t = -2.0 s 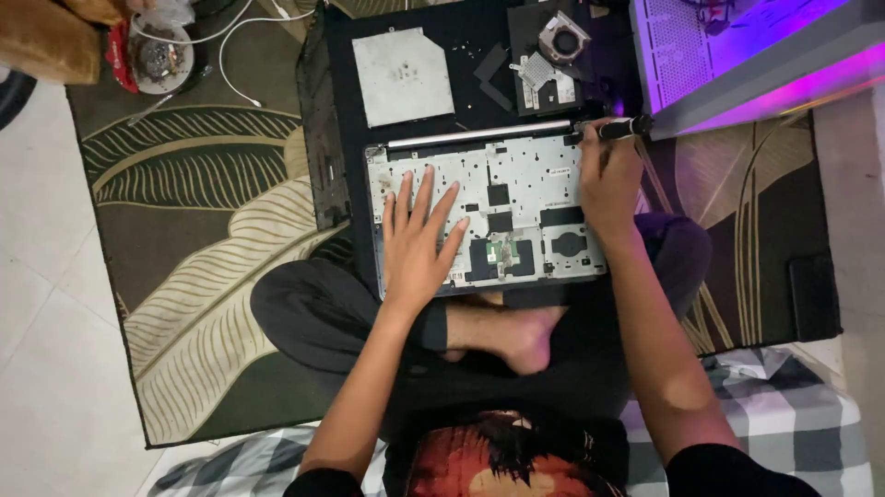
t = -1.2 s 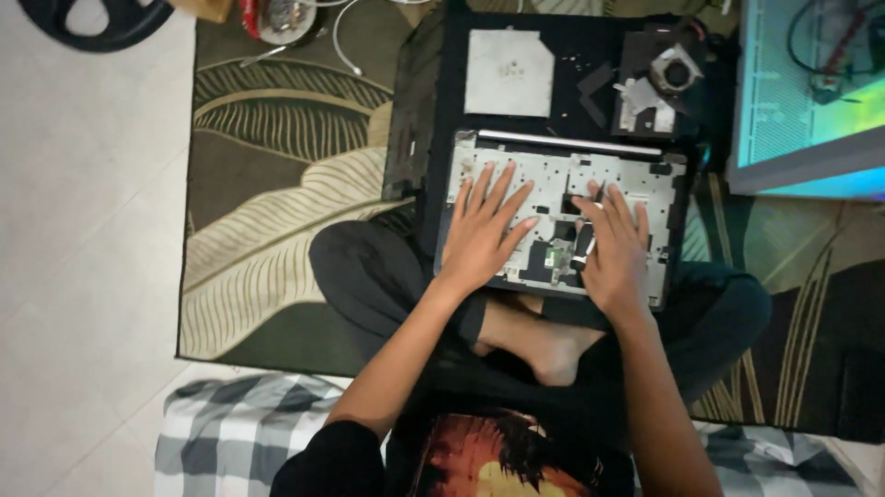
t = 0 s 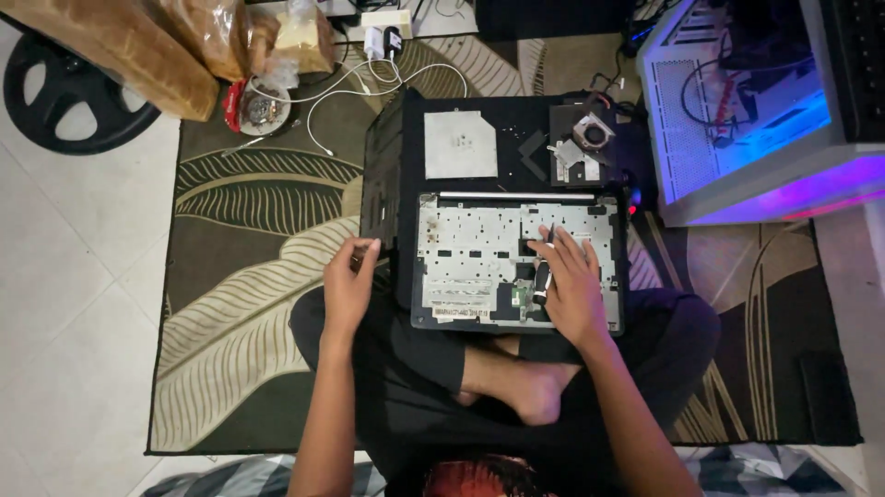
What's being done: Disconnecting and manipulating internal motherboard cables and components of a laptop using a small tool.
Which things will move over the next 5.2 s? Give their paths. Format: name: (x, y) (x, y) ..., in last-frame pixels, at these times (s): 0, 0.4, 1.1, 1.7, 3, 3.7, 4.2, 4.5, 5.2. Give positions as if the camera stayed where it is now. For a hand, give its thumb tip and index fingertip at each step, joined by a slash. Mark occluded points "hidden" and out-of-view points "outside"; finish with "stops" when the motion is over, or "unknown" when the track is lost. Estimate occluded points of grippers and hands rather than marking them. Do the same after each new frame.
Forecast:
black and silver screwdriver: (543, 276) (671, 252) (648, 233) (711, 222) (611, 293) (621, 280) (616, 279) stops
green laptop motherboard: hidden hidden hidden (656, 170) (576, 235) stops
left hand: (376, 243)/(379, 249) (435, 266)/(432, 240) (471, 262)/(470, 243) (472, 262)/(471, 242) (481, 269)/(476, 245) (548, 267)/(522, 223) stops
right hand: (541, 269)/(525, 245) (656, 231)/(668, 241) (624, 209)/(635, 227) (675, 192)/(701, 209) (586, 274)/(605, 280) (609, 255)/(629, 265) (609, 255)/(621, 266) (606, 255)/(619, 267) (602, 261)/(619, 269)

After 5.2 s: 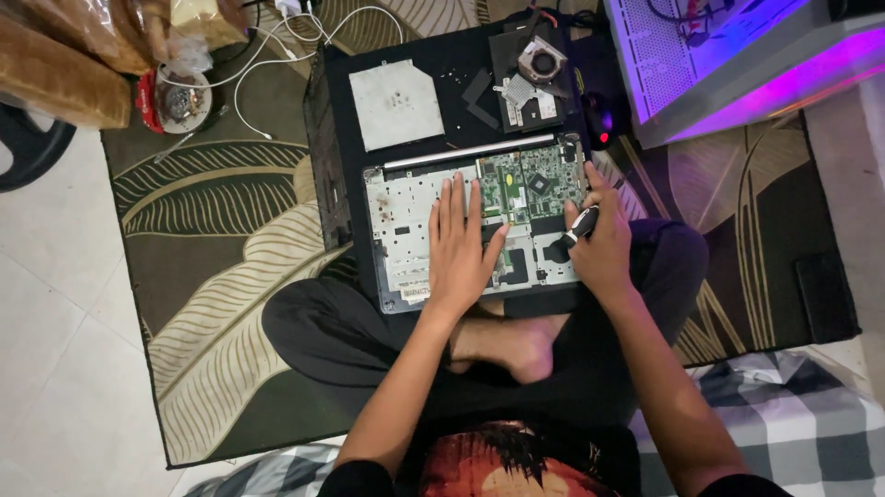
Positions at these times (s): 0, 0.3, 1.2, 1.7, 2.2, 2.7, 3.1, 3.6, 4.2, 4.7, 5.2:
black and silver screwdriver: (582, 225) (581, 226) (583, 228) (585, 227) (585, 227) (583, 227) (584, 226) (592, 223) (531, 194) stops
left hand: (509, 226)/(475, 181) (509, 228)/(477, 184) (436, 81)/(436, 79) (445, 81)/(441, 72) (454, 77)/(455, 78) (455, 75)/(447, 82) (450, 81)/(449, 86) (441, 193)/(442, 193) (478, 207)/(475, 205) stops
right hand: (570, 206)/(588, 211) (566, 205)/(587, 212) (566, 212)/(586, 216) (568, 210)/(590, 212) (568, 210)/(587, 213) (569, 208)/(587, 215) (567, 208)/(586, 217) (565, 206)/(574, 182) (514, 178)/(510, 196) stops

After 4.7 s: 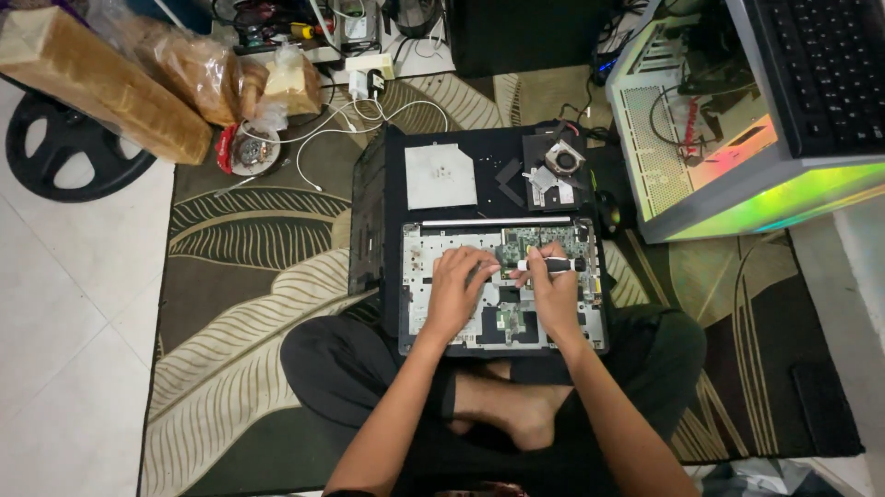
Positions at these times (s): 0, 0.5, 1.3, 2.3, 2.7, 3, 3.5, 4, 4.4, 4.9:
black and silver screwdriver: (550, 265) (550, 262) (546, 251) (548, 246) (567, 218) (533, 212) (526, 218) stops
left hand: (498, 268)/(498, 265) (501, 271)/(501, 267) (500, 269)/(500, 266) (507, 275)/(500, 260) (506, 277)/(500, 267) (520, 281)/(509, 247) stops
right hand: (536, 251)/(531, 265) (533, 250)/(529, 262) (528, 256)/(523, 256) (525, 258)/(584, 227) (547, 226)/(603, 198) (525, 219)/(560, 187) (516, 226)/(539, 195) (512, 230)/(539, 197) (515, 233)/(526, 202) (518, 232)/(534, 200)

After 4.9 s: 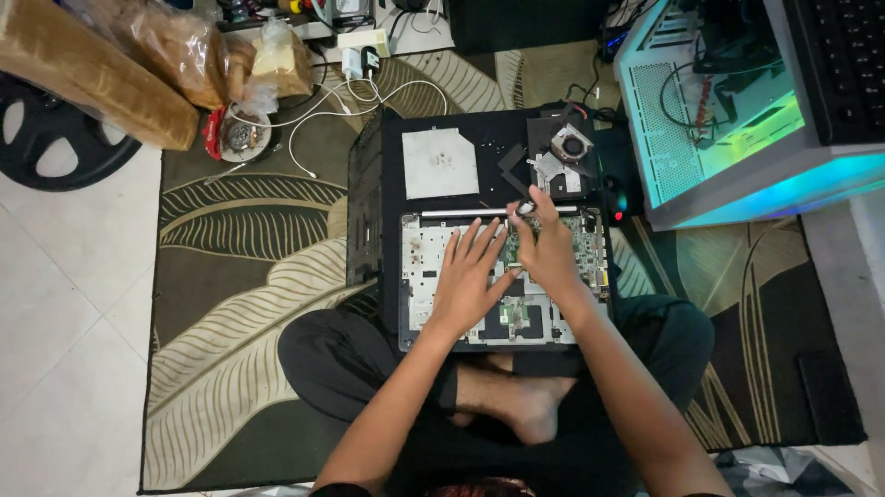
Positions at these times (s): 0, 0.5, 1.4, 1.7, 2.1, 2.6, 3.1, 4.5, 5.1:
black and silver screwdriver: (526, 208) (525, 205) (528, 203) (528, 204) (523, 205) (525, 205) (521, 206) (564, 242) (570, 240)
left hand: (520, 270)/(507, 232) (519, 269)/(506, 231) (519, 267)/(505, 232) (519, 268)/(506, 232) (518, 268)/(505, 232) (519, 267)/(505, 230) (518, 268)/(506, 232) (489, 199)/(489, 198) (484, 147)/(478, 141)
right hand: (522, 220)/(539, 187) (514, 220)/(541, 184) (512, 217)/(539, 181) (514, 217)/(535, 181) (516, 219)/(532, 186) (510, 216)/(535, 182) (518, 223)/(532, 192) (537, 257)/(587, 213) (544, 256)/(596, 212)

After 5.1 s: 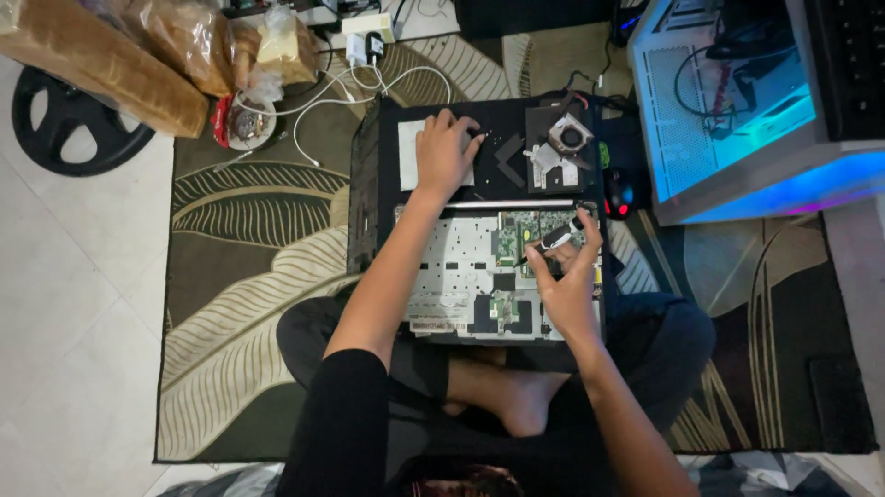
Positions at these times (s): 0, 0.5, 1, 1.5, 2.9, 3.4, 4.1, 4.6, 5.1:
black and silver screwdriver: (557, 236) (556, 236) (556, 235) (564, 234) (561, 240) (604, 236) (626, 196) (617, 197) (615, 195)
left hand: (479, 138)/(473, 131) (485, 137)/(474, 142) (479, 140)/(477, 142) (512, 256)/(506, 255) (511, 261)/(506, 246) (523, 273)/(513, 249) (539, 284)/(539, 246) stops
right hand: (531, 252)/(584, 208) (529, 254)/(579, 211) (532, 251)/(582, 209) (543, 254)/(599, 217) (536, 248)/(597, 215) (569, 241)/(648, 218) (610, 204)/(654, 172) (601, 208)/(641, 176) (600, 206)/(633, 168)

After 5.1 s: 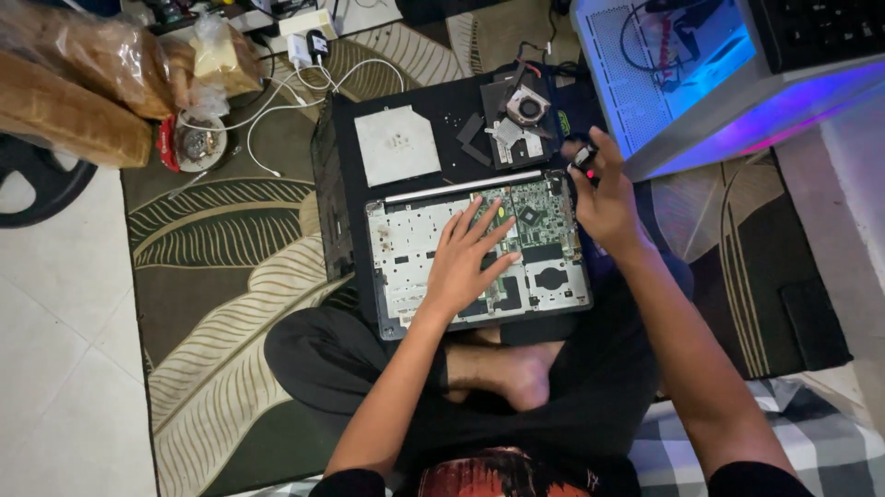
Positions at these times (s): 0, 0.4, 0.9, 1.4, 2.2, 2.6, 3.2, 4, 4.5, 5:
black and silver screwdriver: (584, 156) (589, 159) (596, 150) (595, 154) (590, 156) (587, 159) (581, 161) hidden hidden (563, 183)
small silver heatsink plate: (507, 134) (507, 134) (507, 134) (507, 134) (507, 134) (507, 134) (507, 134) (507, 131) (514, 136) (536, 196)
right hand: (570, 170)/(597, 127) (570, 170)/(607, 129) (573, 164)/(617, 119) (574, 164)/(626, 123) (571, 168)/(616, 132) (570, 171)/(610, 134) (566, 173)/(596, 137) (510, 145)/(495, 115) (509, 142)/(509, 120) (542, 197)/(547, 180)

